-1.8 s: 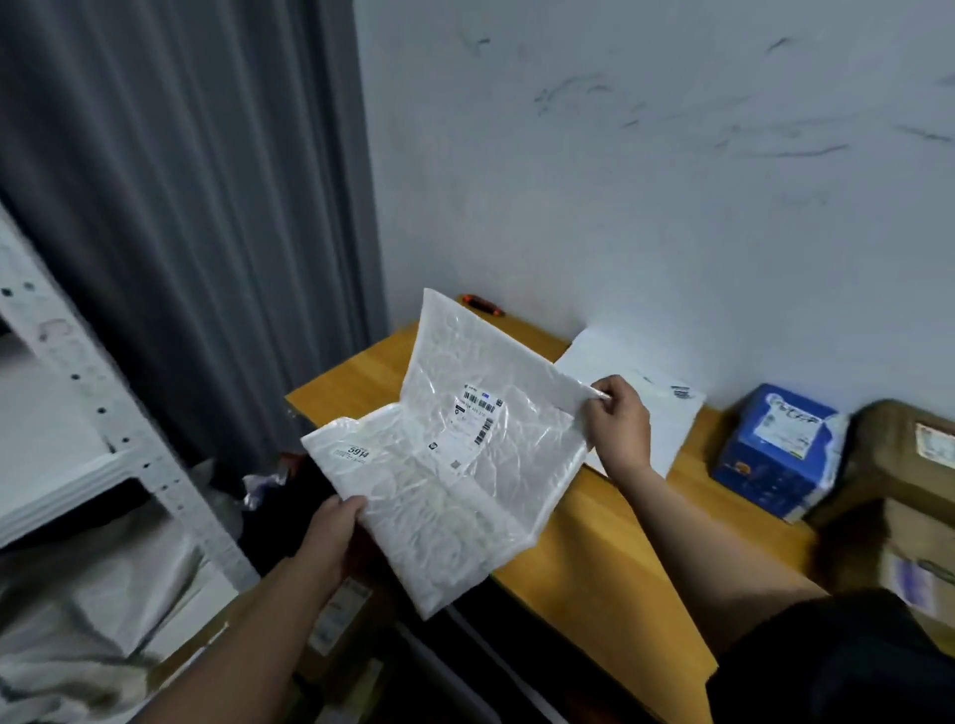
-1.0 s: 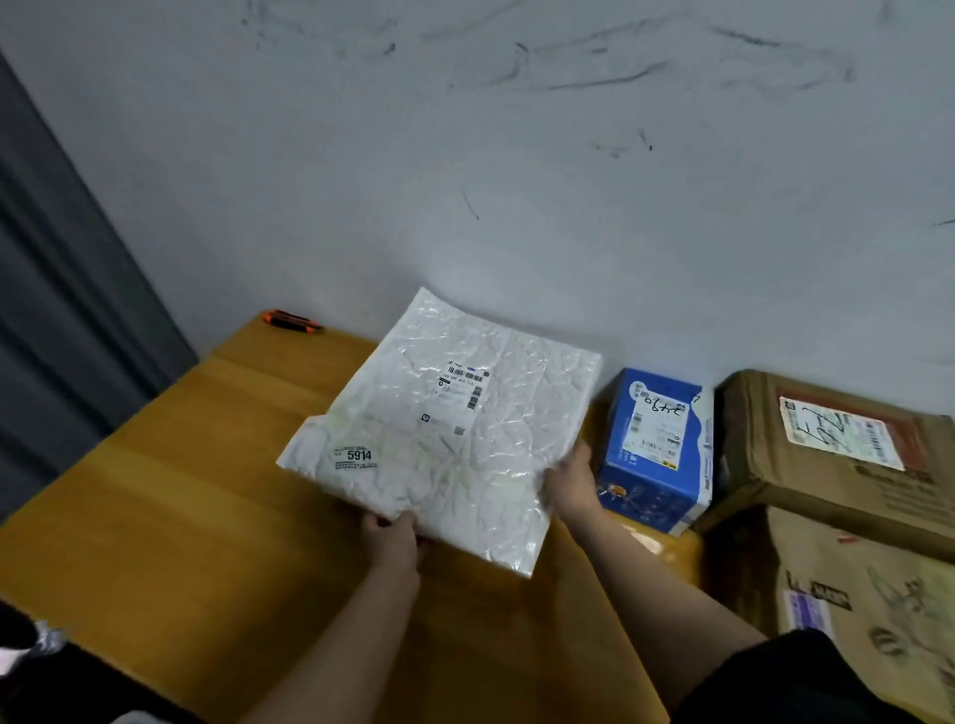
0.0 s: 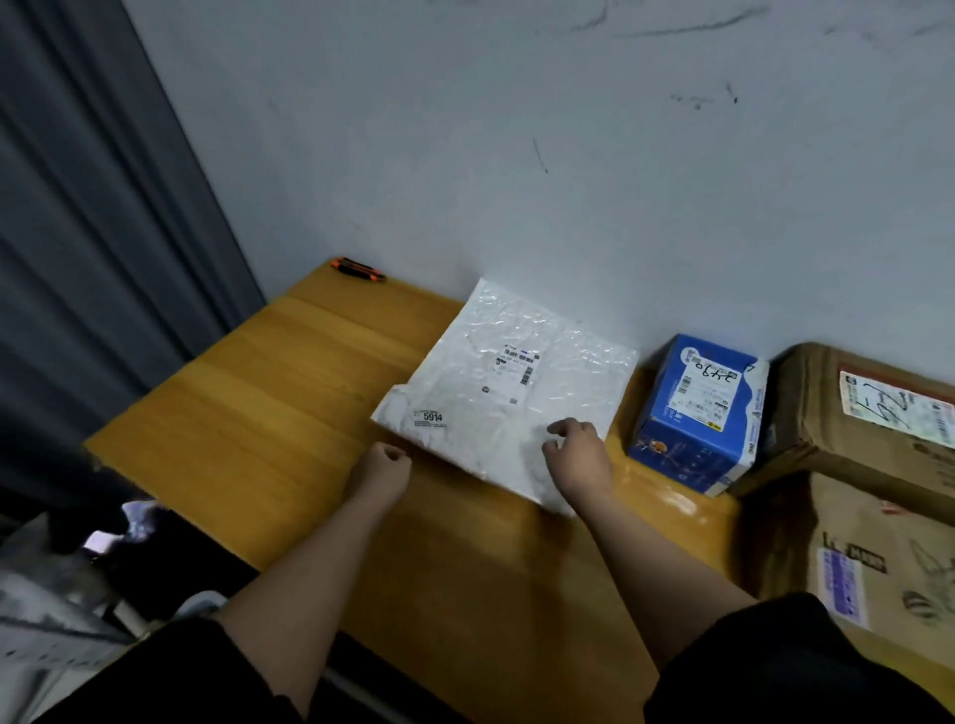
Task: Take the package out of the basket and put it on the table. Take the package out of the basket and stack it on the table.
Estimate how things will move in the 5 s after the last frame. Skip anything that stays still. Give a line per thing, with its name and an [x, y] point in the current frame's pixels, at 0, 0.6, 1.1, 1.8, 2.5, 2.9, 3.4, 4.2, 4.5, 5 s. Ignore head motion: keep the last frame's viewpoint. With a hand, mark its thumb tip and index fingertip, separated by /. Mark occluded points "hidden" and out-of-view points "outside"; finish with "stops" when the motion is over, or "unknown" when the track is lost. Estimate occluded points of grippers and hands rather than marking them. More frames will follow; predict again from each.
brown box with wide white label: hidden outside outside [212, 693] outside outside [497, 663] [678, 511] stops
left hand: [403, 455]/[401, 453] [143, 718]/outside outside outside outside outside [389, 691]/[369, 623] [640, 510]/[597, 476] [630, 508]/[604, 481] [540, 525]/[527, 509]
right hand: [549, 439]/[552, 426] [345, 694]/[353, 693] outside [248, 659]/[279, 618] outside/[276, 697] outside outside/[617, 711] [724, 559]/[762, 562] [717, 554]/[761, 558] [628, 560]/[635, 578]

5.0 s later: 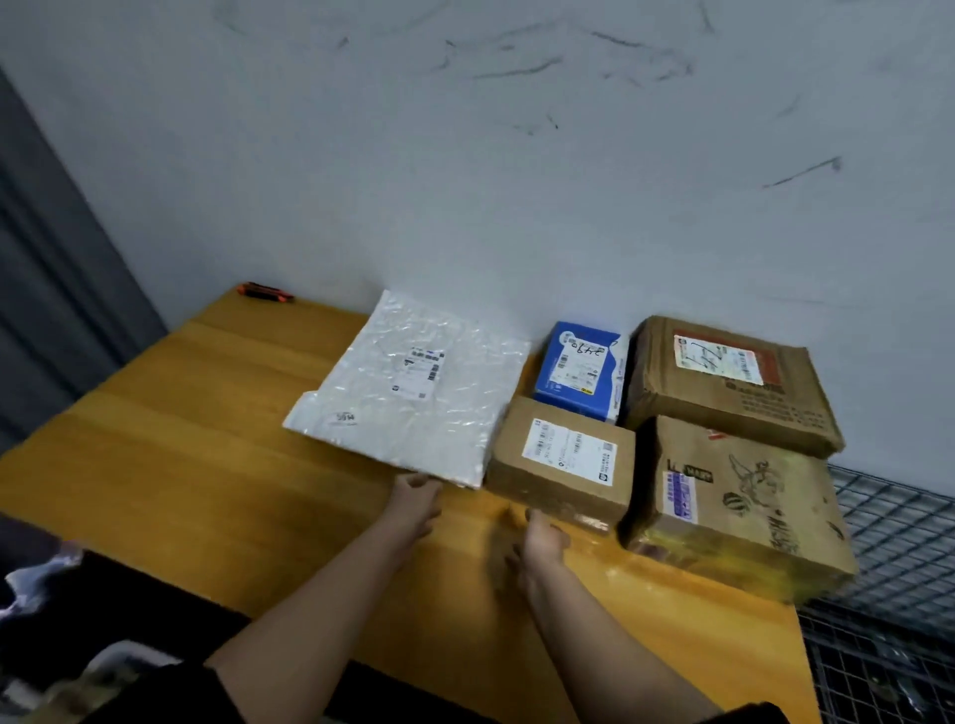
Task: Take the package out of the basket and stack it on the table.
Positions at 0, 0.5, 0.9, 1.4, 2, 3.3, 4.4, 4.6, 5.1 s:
flat taped brown box with printed text: outside outside outside outside outside [473, 531] [528, 540] [531, 538] [523, 540]
left hand: [439, 486]/[430, 477] outside outside outside outside [403, 533]/[395, 478] [467, 523]/[459, 489] [469, 526]/[463, 489] [443, 517]/[422, 494]
right hand: [522, 509]/[533, 527] [145, 702]/[142, 721] outside outside outside [531, 547]/[556, 549] [570, 554]/[600, 570] [575, 552]/[605, 568] [584, 538]/[614, 531]

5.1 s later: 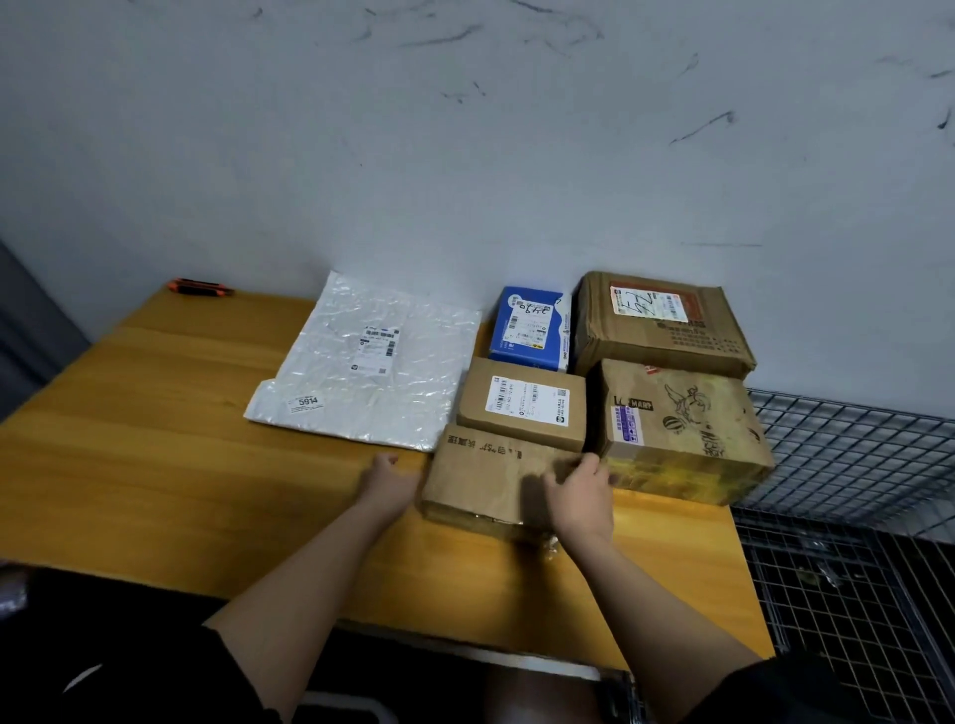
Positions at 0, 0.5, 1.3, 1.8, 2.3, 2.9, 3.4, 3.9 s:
small pink carton: outside outside outside outside outside outside [416, 355] [555, 269]
left hand: [418, 472]/[395, 456] [50, 668]/[72, 669] outside outside outside outside [396, 367]/[372, 339] [533, 277]/[529, 271]
right hand: [548, 470]/[574, 462] [243, 621]/[254, 630] outside outside outside outside/[88, 627] [410, 353]/[467, 350] [541, 295]/[560, 277]

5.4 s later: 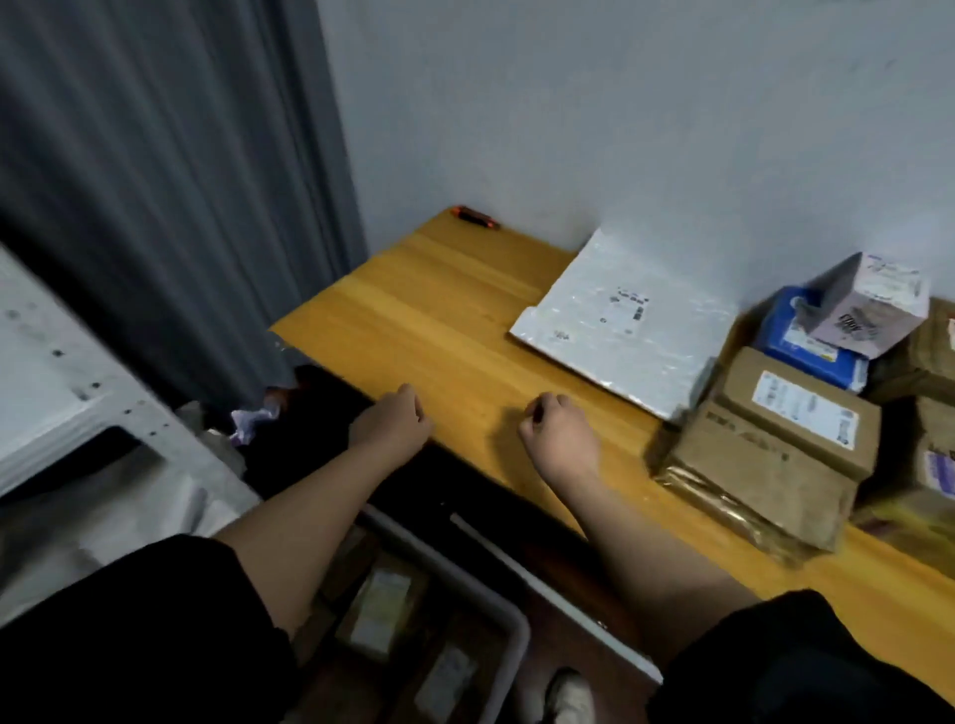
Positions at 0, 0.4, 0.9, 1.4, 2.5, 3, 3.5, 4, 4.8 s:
brown box with yellow and white label: [382, 609] [382, 609] [382, 609] [381, 611] [436, 469] [689, 368] [849, 356] [845, 367] [847, 369]
left hand: [425, 407]/[414, 415] [304, 603]/[302, 617] [349, 646]/[332, 656] [360, 633]/[355, 641] [382, 448]/[373, 438] [652, 354]/[615, 344] [811, 333]/[777, 319] [805, 348]/[765, 336] [470, 378]/[464, 392]
right hand: [529, 416]/[531, 410] [388, 589]/[413, 570] [396, 591]/[407, 559] [402, 587]/[416, 565] [486, 460]/[530, 447] [767, 371]/[779, 391] [918, 360]/[928, 393] [902, 370]/[937, 395] [535, 405]/[534, 408]

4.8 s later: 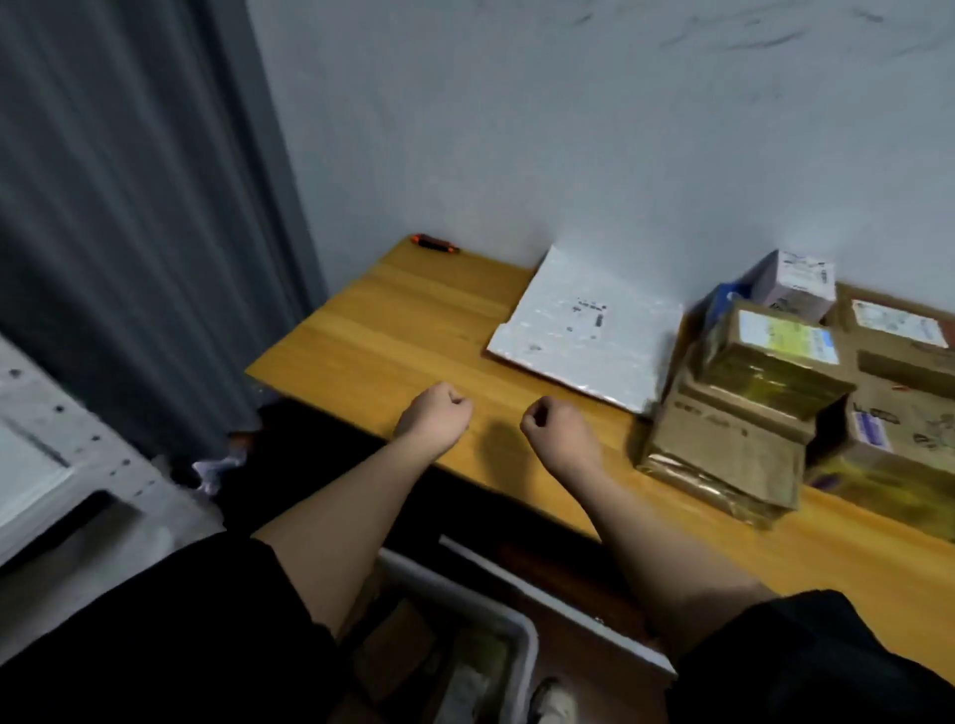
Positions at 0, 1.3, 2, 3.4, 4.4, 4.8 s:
brown box with hand-marked white label: [392, 649] [388, 648] [392, 659] [740, 411] [737, 415] [765, 414]
left hand: [467, 396]/[464, 409] [368, 675]/[352, 686] [353, 668]/[349, 666] [723, 391]/[705, 378] [726, 378]/[687, 367] [538, 353]/[552, 360]
right hand: [529, 413]/[527, 417] [409, 646]/[421, 615] [415, 610]/[428, 623] [814, 396]/[838, 415] [825, 404]/[852, 422] [686, 371]/[668, 365]

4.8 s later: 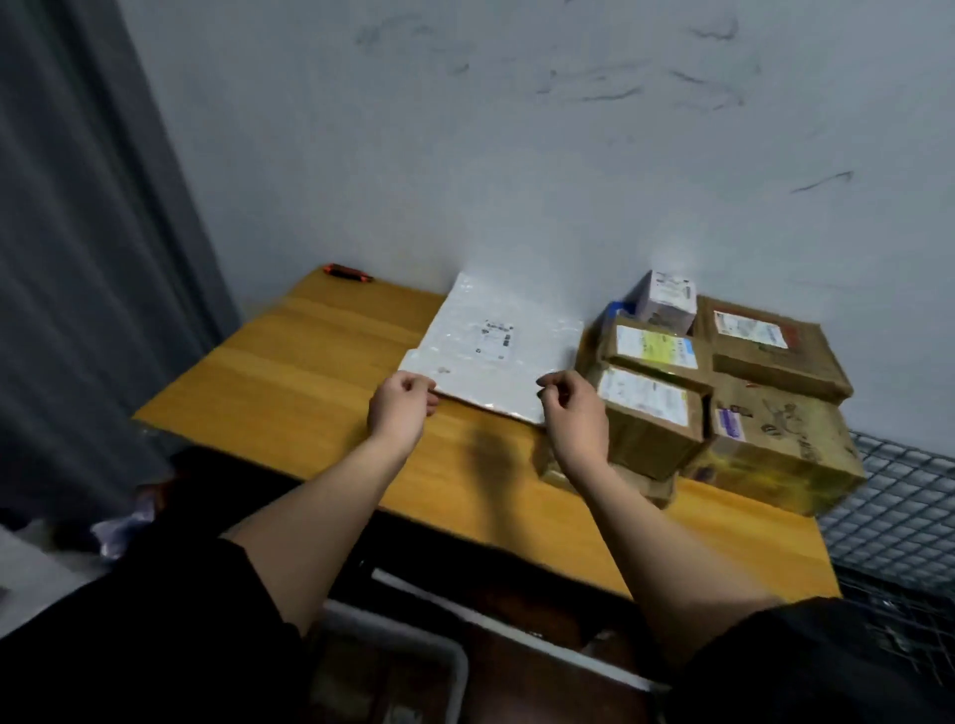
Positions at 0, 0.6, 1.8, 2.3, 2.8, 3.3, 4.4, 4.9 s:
small narrow brown box with barcode label: outside outside outside outside [330, 543] [578, 441] [646, 315] [643, 315]
left hand: [419, 378]/[434, 383] outside outside outside [306, 528]/[302, 510] [546, 438]/[533, 440] [633, 313]/[629, 325] [542, 281]/[543, 290]
right hand: [549, 385]/[536, 380] [228, 675]/[232, 689] outside [184, 712]/[214, 709] [349, 550]/[337, 560] [590, 446]/[589, 453] [657, 315]/[660, 339] [643, 268]/[637, 267]

